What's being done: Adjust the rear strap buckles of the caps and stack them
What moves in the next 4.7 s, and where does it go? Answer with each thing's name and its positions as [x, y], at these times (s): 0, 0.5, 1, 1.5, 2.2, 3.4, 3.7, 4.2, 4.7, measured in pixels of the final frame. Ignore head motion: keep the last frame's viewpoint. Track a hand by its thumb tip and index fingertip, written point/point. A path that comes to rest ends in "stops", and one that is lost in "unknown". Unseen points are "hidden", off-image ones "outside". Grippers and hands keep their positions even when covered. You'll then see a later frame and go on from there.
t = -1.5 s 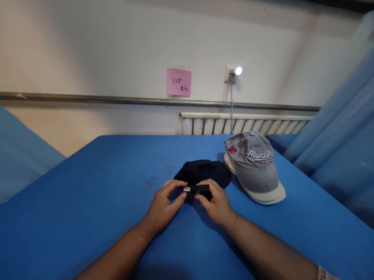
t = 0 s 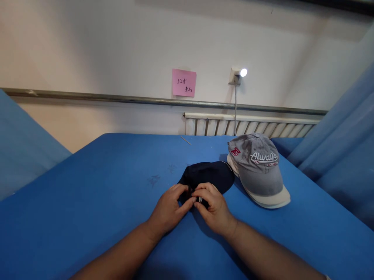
navy baseball cap: [206, 176] [207, 176] [208, 176] [210, 175] [208, 178] [204, 176] [203, 180] [205, 187] [173, 187]
left hand: [194, 199]/[193, 194] [189, 191]/[193, 192] [186, 191]/[190, 186] [191, 198]/[196, 190] [186, 195]/[192, 195] [161, 170]/[155, 174] [157, 170]/[152, 169] [189, 192]/[188, 181] [146, 166]/[150, 159]
right hand: [198, 202]/[192, 196] [197, 201]/[194, 195] [201, 196]/[199, 188] [197, 200]/[194, 191] [196, 200]/[196, 193] [201, 194]/[203, 187] [193, 209]/[192, 205] [181, 241]/[178, 236] [210, 186]/[208, 177]

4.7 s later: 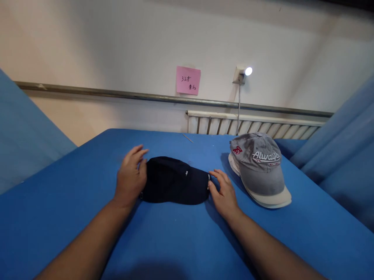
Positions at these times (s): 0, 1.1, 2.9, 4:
navy baseball cap: [174, 182] [182, 165] [110, 160] [107, 166]
gray "Always" cap: [259, 163] [259, 163] [259, 163] [222, 162]
left hand: [148, 161]/[152, 154] [190, 192]/[193, 191] [92, 164]/[85, 159] [189, 190]/[183, 171]
right hand: [211, 184]/[208, 174] [204, 186]/[211, 180] [200, 199]/[194, 193] [246, 177]/[248, 177]

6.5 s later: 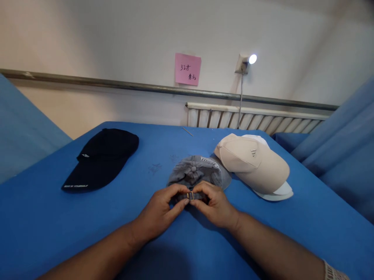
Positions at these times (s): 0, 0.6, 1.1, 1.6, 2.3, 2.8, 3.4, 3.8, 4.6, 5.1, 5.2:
left hand: [186, 200]/[190, 194] [187, 203]/[194, 199] [184, 207]/[186, 206] [183, 202]/[186, 198] [186, 202]/[191, 194] [182, 202]/[187, 187] [183, 202]/[188, 186] [180, 204]/[186, 183] [183, 205]/[189, 189] [187, 203]/[198, 190] [186, 203]/[200, 189]
right hand: [192, 200]/[191, 197] [194, 202]/[193, 201] [194, 205]/[192, 206] [194, 202]/[194, 201] [193, 203]/[194, 203] [193, 203]/[195, 205] [193, 201]/[187, 193] [192, 204]/[186, 193] [191, 207]/[187, 200] [193, 200]/[189, 196] [194, 200]/[190, 197]

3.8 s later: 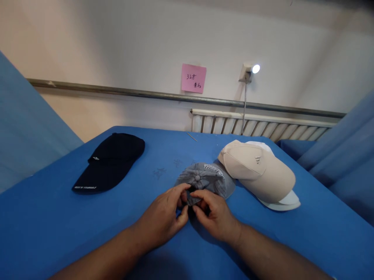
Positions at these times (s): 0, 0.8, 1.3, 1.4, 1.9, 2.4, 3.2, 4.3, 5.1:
gray "Always" cap: [205, 180] [205, 181] [205, 181] [205, 181] [205, 181] [205, 180] [204, 182] [204, 186] [185, 184]
left hand: [185, 209]/[191, 188] [188, 210]/[193, 194] [191, 208]/[203, 195] [191, 208]/[205, 194] [189, 202]/[194, 185] [190, 205]/[198, 189] [191, 205]/[191, 209] [187, 200]/[183, 211] [158, 171]/[154, 171]
right hand: [196, 209]/[190, 198] [195, 213]/[191, 205] [198, 206]/[194, 202] [198, 205]/[195, 202] [197, 207]/[195, 200] [197, 206]/[194, 199] [197, 209]/[192, 200] [199, 209]/[197, 206] [212, 185]/[212, 174]

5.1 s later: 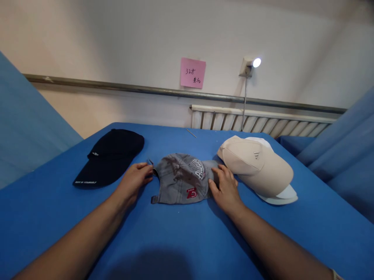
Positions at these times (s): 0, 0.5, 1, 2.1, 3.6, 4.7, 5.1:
gray "Always" cap: [183, 179] [179, 174] [172, 194] [193, 171] [112, 153] stops
beige baseball cap: [257, 165] [257, 165] [257, 165] [257, 165] [257, 165] [222, 156] [223, 158]
left hand: [156, 167]/[152, 167] [164, 174]/[159, 157] unknown
right hand: [211, 180]/[211, 170] [208, 182]/[208, 181] [206, 178]/[202, 183] [204, 187]/[199, 178] [212, 180]/[207, 174] [243, 158]/[243, 158] [246, 161]/[247, 158]

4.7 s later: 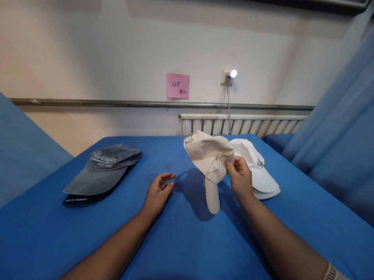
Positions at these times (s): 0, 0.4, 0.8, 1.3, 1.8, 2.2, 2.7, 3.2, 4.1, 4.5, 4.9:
beige baseball cap: [209, 161] [209, 163] [192, 177] [197, 175] [200, 176] [202, 175] stops
left hand: [176, 182]/[172, 177] [180, 185]/[177, 180] [166, 178]/[169, 171] [180, 189]/[181, 180] [183, 191]/[182, 182] [185, 194]/[181, 185] [189, 209]/[197, 202] [190, 208]/[198, 201] [188, 202]/[187, 190] [191, 213]/[197, 197] [180, 197]/[185, 186]
right hand: [227, 161]/[228, 161] [229, 163]/[230, 160] [219, 175]/[210, 172] [186, 203]/[183, 187] [196, 192]/[189, 185] [199, 189]/[197, 187] [196, 190]/[196, 188] [196, 191]/[194, 190] [196, 190]/[195, 190] [196, 192]/[194, 192] [201, 186]/[201, 186]

